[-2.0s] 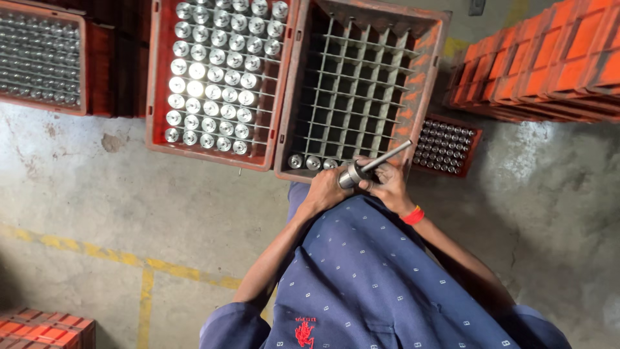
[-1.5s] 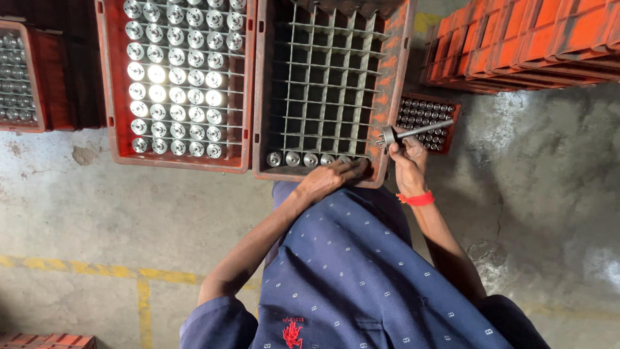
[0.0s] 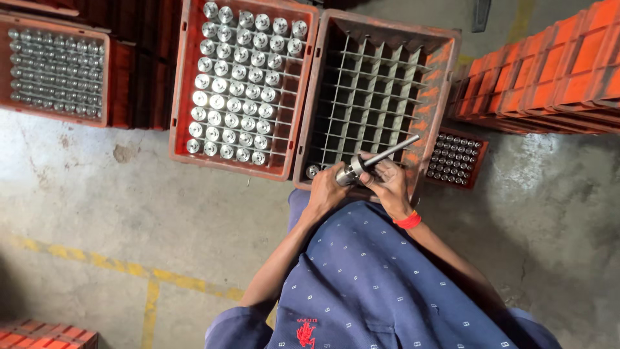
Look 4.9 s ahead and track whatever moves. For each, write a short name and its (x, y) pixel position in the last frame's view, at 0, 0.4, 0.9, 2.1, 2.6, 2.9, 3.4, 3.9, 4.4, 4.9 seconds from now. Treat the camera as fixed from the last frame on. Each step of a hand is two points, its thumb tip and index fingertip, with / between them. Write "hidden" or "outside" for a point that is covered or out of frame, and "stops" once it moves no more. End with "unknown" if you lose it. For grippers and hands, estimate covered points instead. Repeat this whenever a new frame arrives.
steel pin gauge with long handle: (382, 155) (381, 160) (397, 163) (385, 157) (391, 163) (410, 157) (393, 163) (383, 164) (389, 173) (424, 162)
shiny steel cylinder: (345, 176) (342, 184) (317, 157) stops
shiny steel cylinder: (263, 127) (263, 127) (263, 127) (340, 177) (344, 185) (330, 161) (323, 163) stops
shiny steel cylinder: (261, 142) (261, 142) (261, 142) (261, 142) (261, 142) (261, 142) (262, 142) (284, 141) (357, 188) (348, 164)
left hand: (349, 184)/(344, 171) (353, 194)/(343, 173) (306, 173)/(314, 156) (346, 183)/(342, 171) (353, 198)/(342, 177) (316, 185)/(328, 161) (272, 145)/(261, 134) (309, 147)/(298, 155) (364, 199)/(362, 182) (333, 183)/(344, 157)
right hand: (360, 176)/(362, 156) (366, 177)/(365, 159) (375, 176)/(380, 160) (362, 176)/(365, 158) (372, 180)/(374, 162) (387, 171)/(392, 155) (370, 174)/(375, 160) (362, 181)/(366, 164) (370, 193)/(372, 173) (397, 174)/(402, 159)

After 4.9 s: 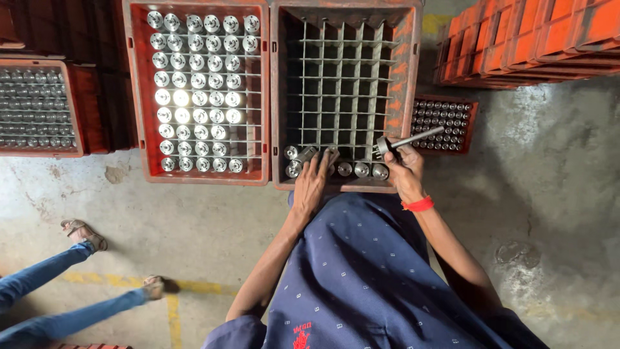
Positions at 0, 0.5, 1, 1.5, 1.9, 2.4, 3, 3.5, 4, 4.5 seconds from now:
steel pin gauge with long handle: (408, 140) (388, 147) (364, 142) (370, 146) (376, 152) (415, 136) (387, 147) (369, 146) (369, 155) (410, 153)
shiny steel cylinder: (235, 166) (235, 166) (240, 162) (282, 143) (342, 171) (345, 156) stops
shiny steel cylinder: (219, 149) (219, 149) (219, 149) (219, 149) (219, 149) (219, 149) (222, 150) (199, 161) (332, 171) (375, 166)
left hand: (320, 176)/(327, 148) (305, 179)/(306, 158) (253, 162)/(246, 160) (306, 143)/(296, 149) (344, 178)/(343, 161) (332, 174)/(342, 150) (234, 150)/(213, 136) (228, 163)/(208, 148) (334, 183)/(331, 160) (373, 179)/(365, 155)
right hand: (382, 156)/(386, 140) (368, 163)/(370, 148) (345, 161)/(347, 143) (349, 166)/(349, 149) (356, 172)/(357, 151) (388, 152)/(392, 137) (366, 163)/(368, 145) (346, 163)/(346, 148) (348, 176)/(350, 155) (390, 168)/(393, 152)

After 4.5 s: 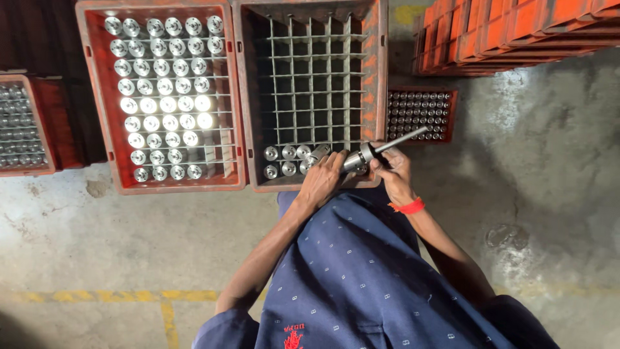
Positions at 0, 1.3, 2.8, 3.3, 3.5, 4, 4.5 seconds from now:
steel pin gauge with long handle: (389, 145) (355, 147) (415, 148) (390, 142) (370, 140) (340, 141) (349, 150)
shiny steel cylinder: (353, 162) hidden (339, 149) stops
shiny steel cylinder: (194, 172) (174, 183) (357, 150) stops
shiny steel cylinder: (190, 139) (190, 139) (190, 139) (190, 139) (191, 139) (257, 148) (322, 174)
left hand: (354, 174)/(345, 151) (191, 186)/(173, 170) (313, 177)/(316, 157) (211, 151)/(193, 131) (213, 138)/(193, 124) (275, 149)/(269, 145) (332, 187)/(326, 173)
right hand: (370, 162)/(373, 146) (334, 166)/(336, 148) (391, 162)/(395, 145) (365, 158)/(368, 141) (347, 156)/(350, 139) (321, 164)/(322, 145) (336, 175)/(332, 156)

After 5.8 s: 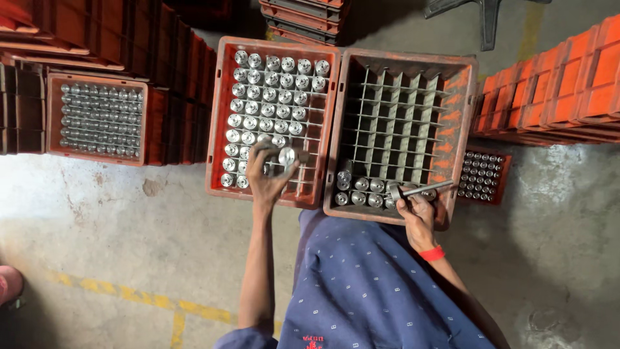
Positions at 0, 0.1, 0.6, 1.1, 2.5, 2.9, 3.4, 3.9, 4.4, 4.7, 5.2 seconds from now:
steel pin gauge with long handle: (420, 189) (416, 188) (421, 191) (454, 191) (430, 195) (427, 182) (436, 179) (431, 188) (427, 179) (418, 197) (460, 178)
shiny steel cylinder: (287, 156) (291, 164) (380, 208) (377, 210) hidden (363, 173) stops
shiny steel cylinder: (279, 141) (279, 141) (279, 141) (279, 141) (279, 141) (279, 141) (280, 142) (280, 159) (377, 198) (383, 208) (373, 175)
left hand: (298, 161)/(281, 149) (303, 180)/(296, 152) (385, 217)/(379, 205) (388, 218)/(370, 199) (365, 190)/(374, 168) (358, 186)/(372, 171) (288, 156)/(276, 139) (291, 166)/(270, 155) (376, 207)/(372, 192) (385, 220)/(380, 203) (360, 200)/(378, 180)
right hand: (397, 202)/(398, 188) (392, 201)/(394, 185) (400, 211)/(401, 191) (432, 209)/(431, 194) (405, 208)/(409, 195) (404, 198)/(407, 184) (413, 193)/(415, 180) (406, 203)/(408, 188) (402, 200)/(403, 180) (398, 216)/(400, 195) (434, 191)/(439, 177)

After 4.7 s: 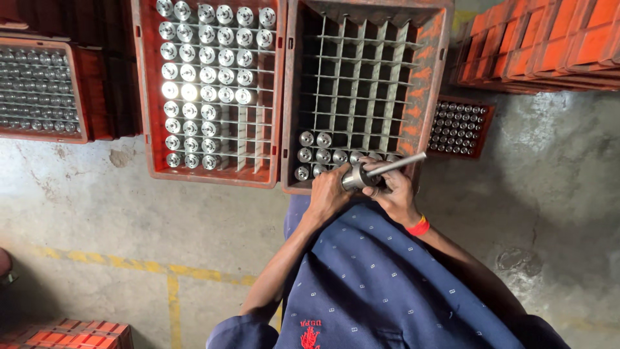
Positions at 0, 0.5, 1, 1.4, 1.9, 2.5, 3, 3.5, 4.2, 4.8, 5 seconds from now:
steel pin gauge with long handle: (386, 168) (432, 143) (421, 156) (413, 158) (388, 156) (439, 141) (425, 154) (405, 154) (387, 154) (435, 149) (431, 155)
shiny steel cylinder: (349, 180) (339, 144) stops
shiny steel cylinder: (243, 96) (243, 96) (246, 96) (242, 126) (348, 171) (359, 144) stops
shiny steel cylinder: (226, 94) (226, 94) (226, 94) (226, 94) (226, 94) (226, 94) (230, 96) (229, 120) (355, 175) (378, 143) (378, 143)
left hand: (354, 190)/(349, 173) (329, 169)/(346, 148) (248, 97)/(237, 77) (265, 131)/(241, 116) (351, 179)/(351, 159) (349, 165)/(363, 145) (232, 106)/(222, 83) (259, 117)/(248, 112) (364, 189)/(358, 170) (343, 156)/(356, 139) (254, 95)/(255, 75)
right hand: (364, 188)/(367, 166) (404, 157)/(410, 142) (394, 172)/(398, 155) (386, 173)/(389, 157) (365, 176)/(369, 154) (409, 153)/(417, 138) (398, 167)/(401, 153) (382, 172)/(384, 154) (370, 178)/(371, 159) (408, 162)/(413, 148) (405, 169)/(410, 154)

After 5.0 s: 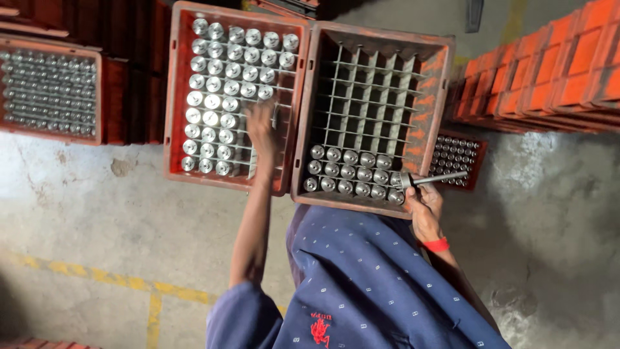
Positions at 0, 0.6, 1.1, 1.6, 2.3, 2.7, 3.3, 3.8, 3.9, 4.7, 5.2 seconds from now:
steel pin gauge with long handle: (431, 178) (416, 176) (393, 174) (451, 163) (435, 175) (426, 183) (386, 165) (396, 166) (411, 161) (416, 172) (400, 169)
shiny steel cylinder: (265, 93) (262, 118) (353, 188) (392, 169) (401, 164) stops
shiny steel cylinder: (248, 90) (248, 90) (248, 90) (248, 90) (249, 91) (234, 97) (348, 182) (343, 184) (328, 160) (331, 137) (331, 137)
shiny steel cylinder: (267, 76) (267, 76) (267, 76) (267, 76) (267, 76) (267, 76) (267, 76) (267, 76) (267, 76) (268, 76) (296, 127)
left hand: (268, 111)/(273, 92) (286, 124)/(272, 112) (356, 199)/(357, 180) (376, 183)/(389, 159) (255, 93)/(240, 80) (246, 102)/(229, 91) (355, 192)/(347, 180) (352, 195)/(342, 172) (333, 174)/(325, 146) (278, 74)/(261, 57) (317, 131)/(314, 128)
right hand: (406, 190)/(411, 176) (392, 188)/(395, 175) (370, 193)/(373, 174) (421, 171)/(427, 157) (411, 185)/(414, 171) (401, 194)/(406, 178) (364, 184)/(366, 166) (376, 180)/(376, 167) (386, 173)/(390, 160) (390, 182)/(394, 168) (377, 185)/(379, 169)

